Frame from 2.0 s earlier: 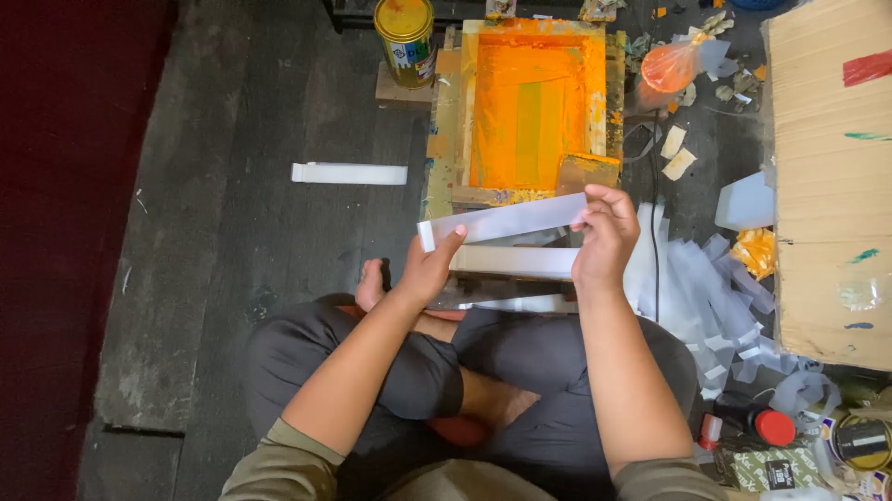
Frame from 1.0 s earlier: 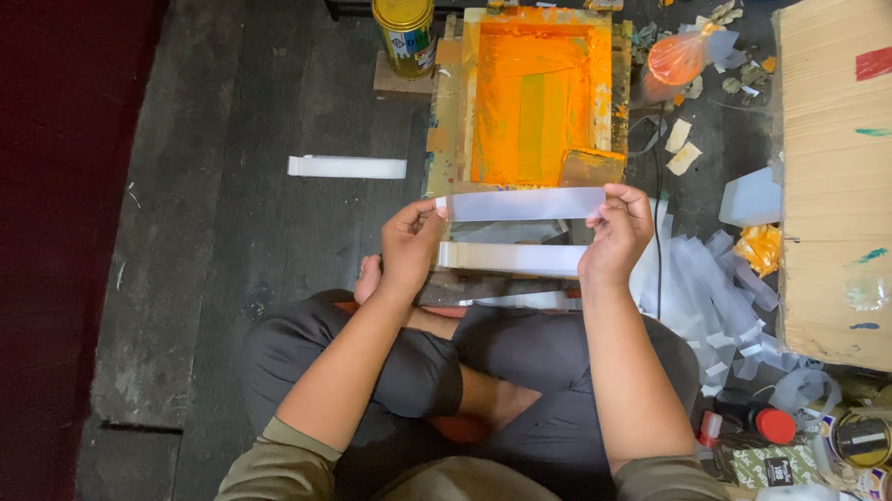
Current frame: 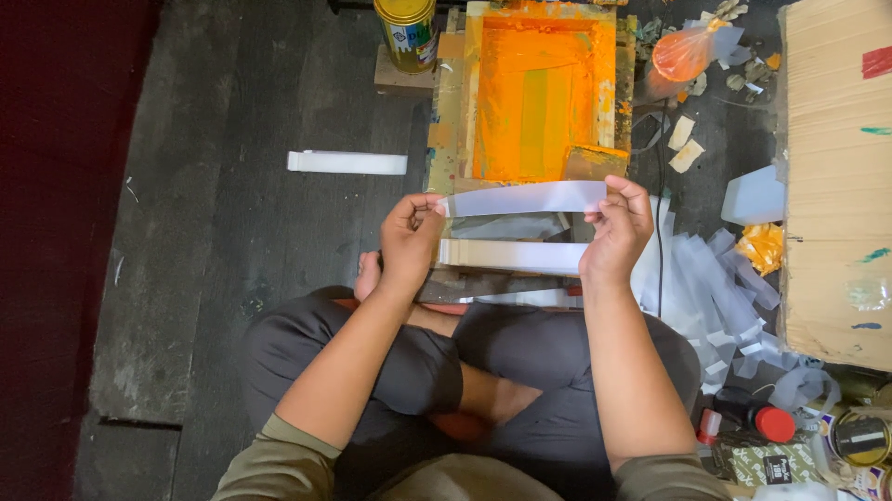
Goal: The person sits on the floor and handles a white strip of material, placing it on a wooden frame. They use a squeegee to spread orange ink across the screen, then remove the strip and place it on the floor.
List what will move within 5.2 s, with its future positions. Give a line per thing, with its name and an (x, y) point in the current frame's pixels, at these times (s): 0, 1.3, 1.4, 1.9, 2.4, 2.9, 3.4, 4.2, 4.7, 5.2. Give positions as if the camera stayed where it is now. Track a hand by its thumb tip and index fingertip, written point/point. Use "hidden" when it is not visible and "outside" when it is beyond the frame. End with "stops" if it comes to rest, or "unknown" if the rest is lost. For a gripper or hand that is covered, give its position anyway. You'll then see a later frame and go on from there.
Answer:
translucent white plastic strip: (524, 198) (513, 196) (513, 196) (517, 198) (519, 192) (561, 256) (568, 249) (494, 209) (466, 200) (460, 197)
left hand: (441, 211)/(443, 201) (425, 204)/(429, 201) (422, 203)/(428, 202) (416, 202)/(429, 204) (440, 209)/(432, 205) (486, 239)/(476, 230) (481, 247)/(476, 238) (419, 200)/(408, 205) (392, 193)/(380, 202) (385, 190)/(372, 195)
right hand: (604, 204)/(609, 177) (591, 191)/(591, 191) (591, 189)/(591, 191) (592, 203)/(601, 190) (589, 216)/(600, 159) (503, 245)/(498, 200) (501, 236)/(487, 224) (523, 213)/(518, 193) (535, 204)/(528, 185) (535, 205)/(530, 189)

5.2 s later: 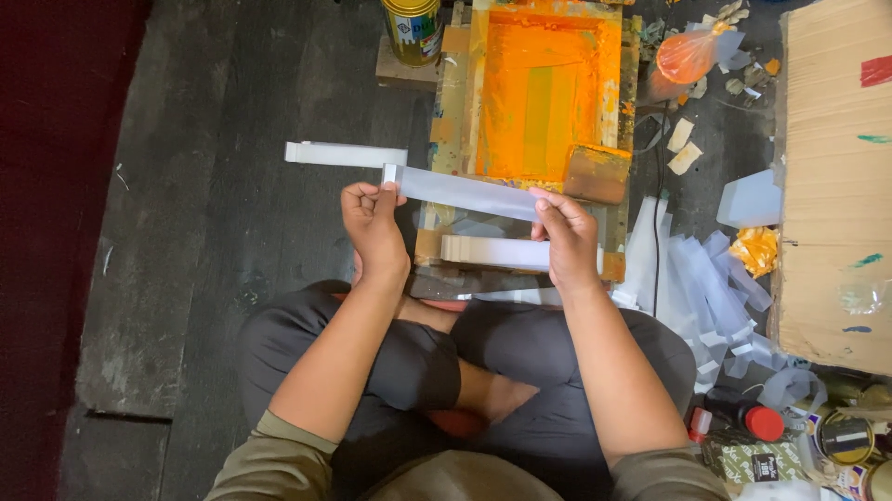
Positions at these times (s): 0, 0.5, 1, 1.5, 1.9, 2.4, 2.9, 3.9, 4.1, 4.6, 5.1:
translucent white plastic strip: (466, 193) (463, 190) (442, 203) (415, 236) (406, 255) (407, 265) (417, 249) (483, 224) (495, 219) (503, 205) (502, 203)
left hand: (390, 184)/(376, 189) (386, 178)/(376, 165) (445, 198)/(454, 179) (477, 235)/(484, 192) (486, 242)/(492, 208) (487, 241)/(496, 219) (483, 238)/(496, 222) (477, 232)/(484, 226) (478, 232)/(482, 226) (456, 217)/(470, 218) (452, 212)/(470, 220)
right hand: (541, 203)/(536, 187) (541, 204)/(535, 189) (522, 212)/(515, 197) (497, 239)/(488, 221) (485, 249)/(480, 244) (484, 254)/(478, 254) (484, 251)/(484, 252) (544, 204)/(543, 206) (556, 198)/(555, 200) (569, 195)/(569, 199) (557, 200)/(552, 209)

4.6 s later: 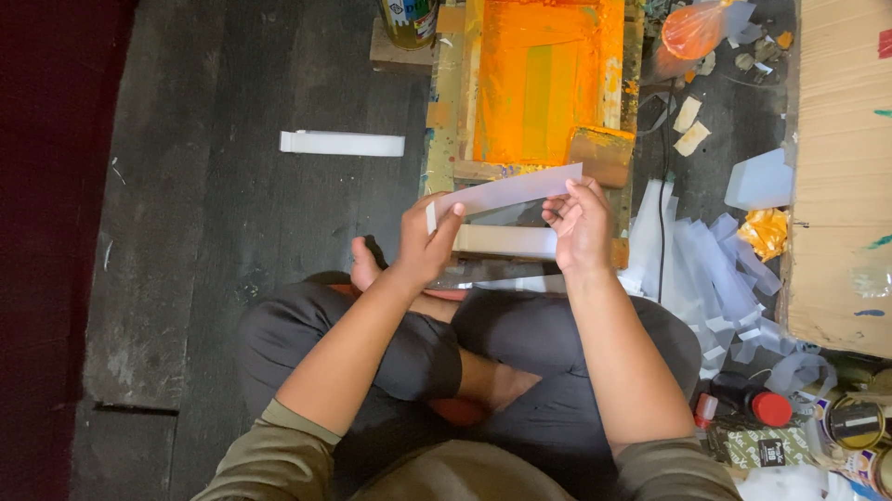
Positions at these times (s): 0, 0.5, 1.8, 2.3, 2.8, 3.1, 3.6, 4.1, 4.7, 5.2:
translucent white plastic strip: (505, 192) (503, 190) (502, 208) (508, 203) (519, 197) (530, 195) (537, 189) (540, 186) (536, 190) (518, 202)
left hand: (455, 206)/(470, 206) (451, 201)/(469, 208) (445, 190)/(449, 192) (452, 194)/(452, 194) (460, 201)/(463, 201) (464, 206)/(468, 206) (472, 217)/(473, 219) (484, 234)/(484, 234) (495, 253)/(495, 253) (504, 268)/(500, 269)
right hand: (573, 180)/(573, 184) (560, 185)/(556, 195) (501, 227)/(502, 223) (508, 223)/(512, 218) (517, 214)/(519, 209) (522, 211)/(525, 205) (533, 202)/(541, 192) (544, 199)/(550, 194) (540, 200)/(552, 202) (527, 206)/(539, 209)

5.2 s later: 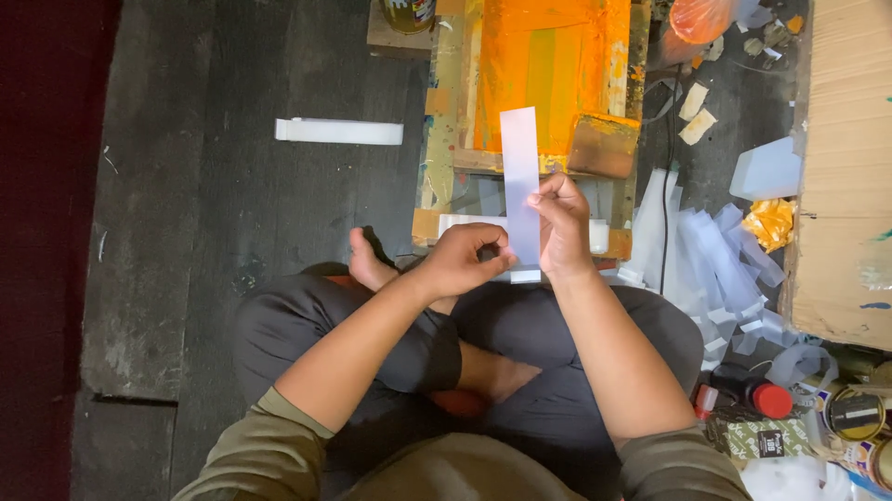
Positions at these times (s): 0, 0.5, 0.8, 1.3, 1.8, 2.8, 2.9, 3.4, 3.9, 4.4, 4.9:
translucent white plastic strip: (521, 193) (523, 194) (526, 199) (534, 209) (541, 219) (513, 207) (513, 205) (507, 221) (501, 245) (498, 248) (504, 226)
wooden squeegee: (604, 145) (604, 145) (604, 145) (604, 145) (604, 145) (604, 145) (604, 145) (610, 158) (604, 172) (600, 175) (631, 157)
left hand: (506, 261)/(502, 262) (506, 262)/(502, 262) (508, 264)/(505, 265) (511, 266)/(506, 271) (513, 270)/(501, 278) (511, 255)/(498, 261) (511, 256)/(496, 263) (508, 275)/(499, 273) (497, 288)/(487, 286) (493, 287)/(487, 288) (502, 278)/(486, 279)
right hand: (530, 197)/(542, 200) (532, 196)/(546, 200) (537, 195)/(549, 198) (546, 191)/(555, 193) (560, 189)/(570, 185) (559, 184)/(562, 140) (556, 182)/(563, 142) (563, 189)/(574, 153) (568, 191)/(574, 156) (566, 188)/(567, 151) (553, 181)/(561, 146)

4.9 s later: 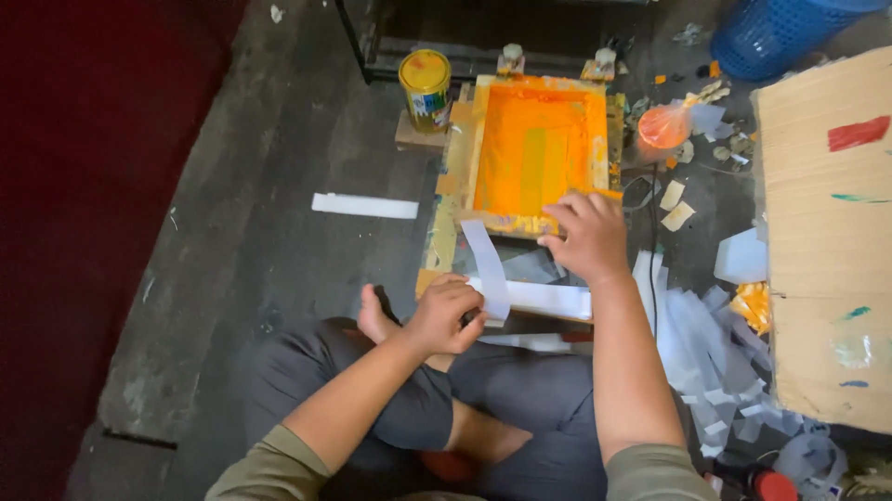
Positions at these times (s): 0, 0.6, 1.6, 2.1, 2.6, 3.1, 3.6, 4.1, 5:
translucent white plastic strip: (489, 264) (508, 274) (503, 204) (505, 202) (514, 201) (512, 221) hidden hidden hidden
wooden squeegee: (591, 209) (605, 135) (608, 136) (605, 140) (605, 142) (582, 183) (574, 211) (566, 198) (530, 174)
wooden printing screen with orange ink: (537, 156) (520, 115) (522, 114) (524, 116) (527, 116) (516, 138) (517, 155) stops
left hand: (490, 313)/(476, 315) (487, 292)/(483, 297) (512, 273)/(504, 247) (515, 265)/(502, 241) (516, 255)/(510, 236) (437, 256)/(412, 220) (448, 261)/(423, 231) (475, 237)/(453, 194) (486, 180)/(466, 148)
right hand: (540, 239)/(543, 209) (537, 162)/(548, 146) (535, 162)/(549, 146) (534, 165)/(548, 151) (532, 167)/(546, 152) (525, 210)/(550, 163) (521, 248)/(542, 179) (551, 215)/(544, 203) (523, 196)/(510, 166)

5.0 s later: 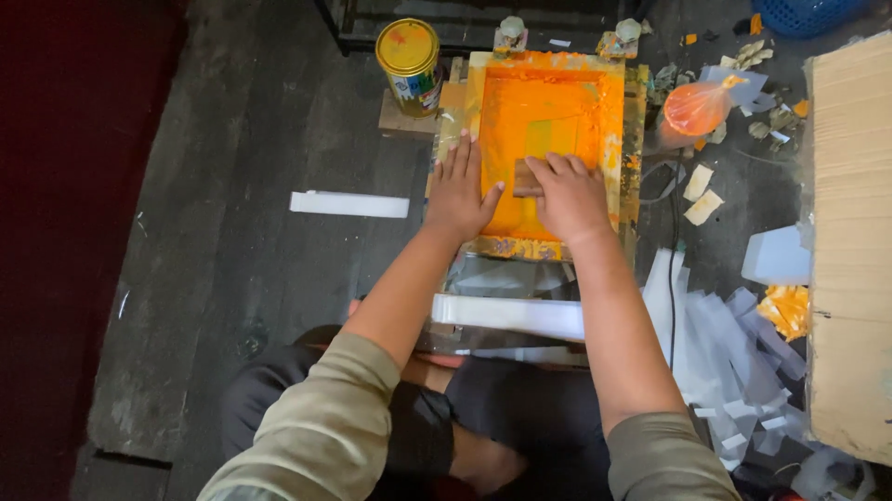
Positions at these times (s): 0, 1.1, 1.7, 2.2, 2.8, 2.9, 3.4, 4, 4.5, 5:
wooden squeegee: (552, 178) (551, 177) (552, 177) (557, 227) (557, 146) (554, 148) (547, 186) (546, 173) (540, 161) (548, 219)
left hand: (500, 181)/(475, 141) (500, 179)/(469, 136) (503, 190)/(470, 146) (493, 256)/(465, 212) (491, 183)/(459, 151) (495, 169)/(461, 139) (491, 205)/(464, 172) (489, 234)/(461, 197) (487, 175)/(462, 145) (485, 239)/(461, 205)
right hand: (542, 196)/(527, 161) (543, 193)/(528, 158) (541, 193)/(527, 159) (552, 241)/(534, 217) (559, 166)/(537, 128) (553, 166)/(536, 131) (546, 196)/(524, 174) (550, 186)/(528, 167) (540, 179)/(522, 146) (546, 232)/(525, 213)

